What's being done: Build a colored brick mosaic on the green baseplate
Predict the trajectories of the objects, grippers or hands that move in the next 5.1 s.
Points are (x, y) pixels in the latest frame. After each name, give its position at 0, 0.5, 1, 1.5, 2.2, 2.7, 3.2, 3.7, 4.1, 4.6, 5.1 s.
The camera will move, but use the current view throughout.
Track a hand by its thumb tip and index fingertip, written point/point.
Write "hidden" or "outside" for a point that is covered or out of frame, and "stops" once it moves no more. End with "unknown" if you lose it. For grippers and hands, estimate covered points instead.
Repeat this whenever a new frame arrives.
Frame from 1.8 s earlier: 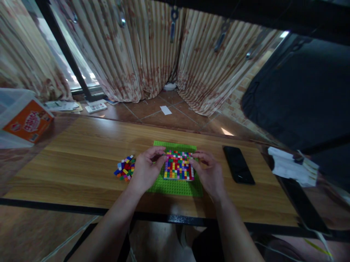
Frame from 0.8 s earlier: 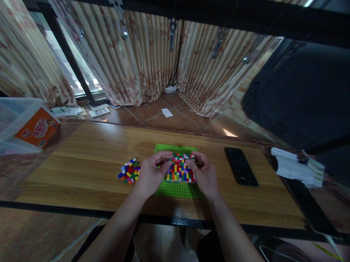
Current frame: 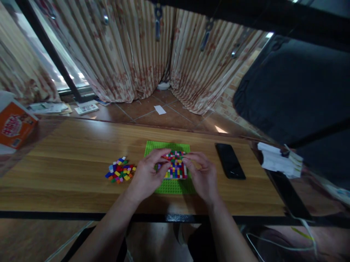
pile of loose colored bricks: (120, 170) (120, 170) (120, 170) (120, 170) (120, 170) (120, 170) (118, 173) (118, 173) (115, 172) stops
left hand: (169, 163)/(171, 152) (158, 157)/(160, 151) (158, 159)/(161, 154) (159, 159)/(161, 154) (153, 159)/(157, 155) (104, 165)/(110, 158) (111, 186)/(117, 170) (114, 181)/(116, 173) (108, 175)/(111, 174) (111, 172)/(114, 168) (113, 168)/(116, 166)
right hand: (184, 159)/(181, 159) (183, 162)/(182, 162) (185, 160)/(186, 160) (184, 160)/(185, 161) (183, 160)/(185, 161) (138, 184)/(130, 185) (129, 180)/(128, 164) (127, 177)/(127, 169) (127, 175)/(127, 169) stops

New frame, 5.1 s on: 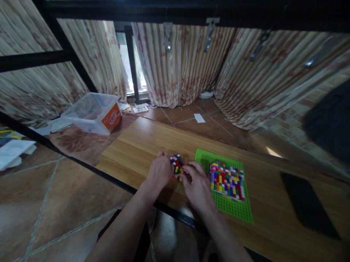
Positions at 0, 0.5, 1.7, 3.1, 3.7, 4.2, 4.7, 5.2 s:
pile of loose colored bricks: (177, 167) (187, 163) stops
small light blue brick: hidden hidden (216, 174) (246, 179) (243, 180) (243, 178) (242, 177) hidden
small blue brick: hidden hidden (212, 172) (210, 163) (212, 165) stops
left hand: (169, 163)/(170, 162) (168, 164)/(167, 164) (213, 169)/(213, 171) (210, 163)/(214, 162) (215, 164)/(215, 164) (213, 163)/(215, 163) (213, 163)/(215, 163) (213, 165)/(219, 162)
right hand: (184, 173)/(180, 168) (185, 172)/(181, 169) (218, 177)/(212, 170) (249, 183)/(244, 179) (244, 183)/(241, 183) (253, 178)/(246, 181) (243, 174)/(239, 182) (254, 174)/(249, 183)

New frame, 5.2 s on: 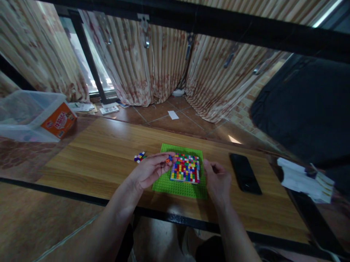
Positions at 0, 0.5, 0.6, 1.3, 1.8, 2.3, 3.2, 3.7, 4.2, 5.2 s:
small blue brick: (170, 158) (181, 161) (183, 162) (198, 166) (196, 167) (196, 166) hidden hidden hidden hidden
small orange brick: (167, 162) (177, 177) (177, 177) (167, 161) (168, 161) (168, 161) (183, 164) hidden hidden hidden
left hand: (170, 158)/(175, 155) (183, 171)/(186, 163) (183, 171)/(186, 164) (172, 154)/(171, 153) (172, 155)/(171, 153) (173, 155)/(171, 153) (182, 165)/(188, 165) (190, 168)/(197, 156) (189, 168)/(195, 154) (188, 167)/(194, 155)
right hand: (204, 160)/(203, 169) (182, 173)/(177, 170) (183, 174)/(179, 172) (199, 168)/(199, 167) (196, 168)/(197, 167) (196, 167)/(197, 167) (201, 162)/(201, 161) (199, 163)/(196, 163) (198, 163)/(196, 164) (194, 165)/(194, 162)

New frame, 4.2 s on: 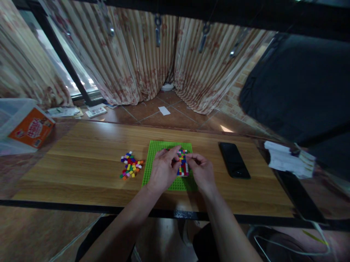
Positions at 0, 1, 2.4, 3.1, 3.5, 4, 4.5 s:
left hand: (177, 162)/(182, 147) (177, 162)/(181, 148) (140, 162)/(143, 166) (174, 162)/(178, 161) (177, 162)/(181, 161) (176, 161)/(182, 153) (175, 161)/(181, 151)

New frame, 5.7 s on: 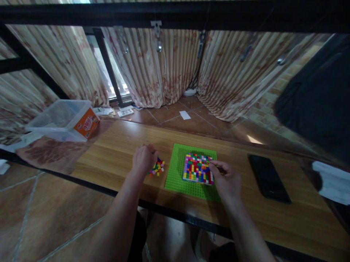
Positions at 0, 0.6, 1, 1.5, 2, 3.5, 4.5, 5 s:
small white brick: hidden hidden hidden hidden (170, 152) hidden (178, 153) (192, 161)
small blue brick: hidden hidden hidden hidden hidden (177, 164) (178, 157) (190, 164)
small yellow brick: hidden hidden hidden hidden hidden hidden (175, 159) (182, 160)
left hand: (156, 152)/(155, 153) (156, 153)/(158, 155) (167, 156)/(169, 158) (167, 158)/(172, 158) (172, 148)/(172, 144) (186, 156)/(186, 158) (177, 151)/(183, 150) (195, 167)/(197, 153)
right hand: (210, 163)/(209, 162) (210, 163)/(208, 163) (210, 163)/(208, 163) (210, 164)/(208, 163) (215, 161)/(211, 162) (200, 166)/(199, 165) (203, 165)/(203, 161) (198, 165)/(193, 156)

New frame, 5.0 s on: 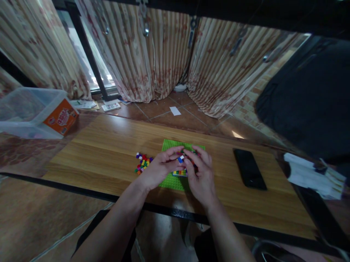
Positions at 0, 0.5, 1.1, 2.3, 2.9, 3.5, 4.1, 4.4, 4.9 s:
small white brick: (182, 157) (184, 156) (197, 156) (188, 162) hidden hidden hidden hidden hidden
small blue brick: (180, 160) hidden hidden hidden (185, 158) (186, 158) (192, 158) (180, 160) (181, 160)
small yellow brick: (172, 157) (180, 158) hidden hidden (181, 157) (183, 159) (172, 153) (172, 154) (174, 160)
left hand: (185, 162)/(186, 149) (182, 161)/(189, 152) (175, 158)/(180, 151) (174, 156)/(178, 149) (182, 160)/(186, 150) (183, 162)/(187, 157) (172, 156)/(177, 151) (172, 157)/(177, 152) (173, 164)/(181, 162)
right hand: (187, 160)/(183, 152) (187, 160)/(181, 156) (200, 156)/(195, 153) (190, 161)/(187, 162) (189, 161)/(185, 153) (188, 161)/(182, 157) (193, 160)/(190, 156) (185, 162)/(182, 160) (184, 160)/(183, 157)

